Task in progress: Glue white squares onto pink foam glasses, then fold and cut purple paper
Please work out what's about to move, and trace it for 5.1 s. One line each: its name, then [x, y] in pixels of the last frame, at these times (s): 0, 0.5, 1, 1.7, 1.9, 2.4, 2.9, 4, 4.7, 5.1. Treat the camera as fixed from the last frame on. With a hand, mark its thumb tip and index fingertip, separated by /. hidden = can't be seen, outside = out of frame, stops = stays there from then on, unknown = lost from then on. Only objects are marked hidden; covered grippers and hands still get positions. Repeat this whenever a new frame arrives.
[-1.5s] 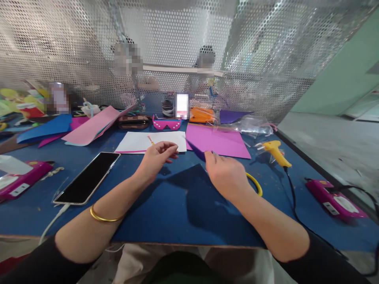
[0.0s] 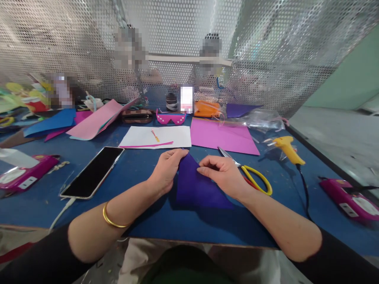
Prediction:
purple paper triangle: [198, 188] [188, 175] [183, 170] [178, 163] [182, 153] [190, 141] [188, 164] [179, 136] [199, 129] [208, 153]
left hand: [190, 150]/[183, 161] [179, 141]/[180, 145] [171, 138]/[173, 140] [165, 135]/[166, 136] [160, 126]/[169, 137] [186, 144]/[183, 146] [188, 152]/[189, 147] [182, 140]/[179, 147] [176, 134]/[184, 143] [193, 151]/[191, 157]
right hand: [197, 169]/[200, 174] [198, 171]/[201, 172] [200, 169]/[203, 174] [203, 166]/[209, 170] [208, 158]/[212, 162] [206, 159]/[208, 163] [222, 143]/[220, 141] [216, 148]/[214, 149] [226, 140]/[226, 144] [236, 134]/[237, 138]

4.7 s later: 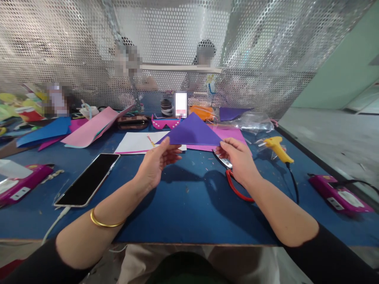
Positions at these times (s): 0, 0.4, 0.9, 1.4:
purple paper triangle: [192, 133] [201, 155] [187, 148] [165, 139]
left hand: [170, 139]/[178, 147] [187, 155]/[186, 161] [193, 165]/[183, 174] [180, 149]/[175, 159]
right hand: [218, 143]/[219, 146] [227, 137]/[229, 141] [225, 144]/[223, 145] [238, 177]/[234, 164]

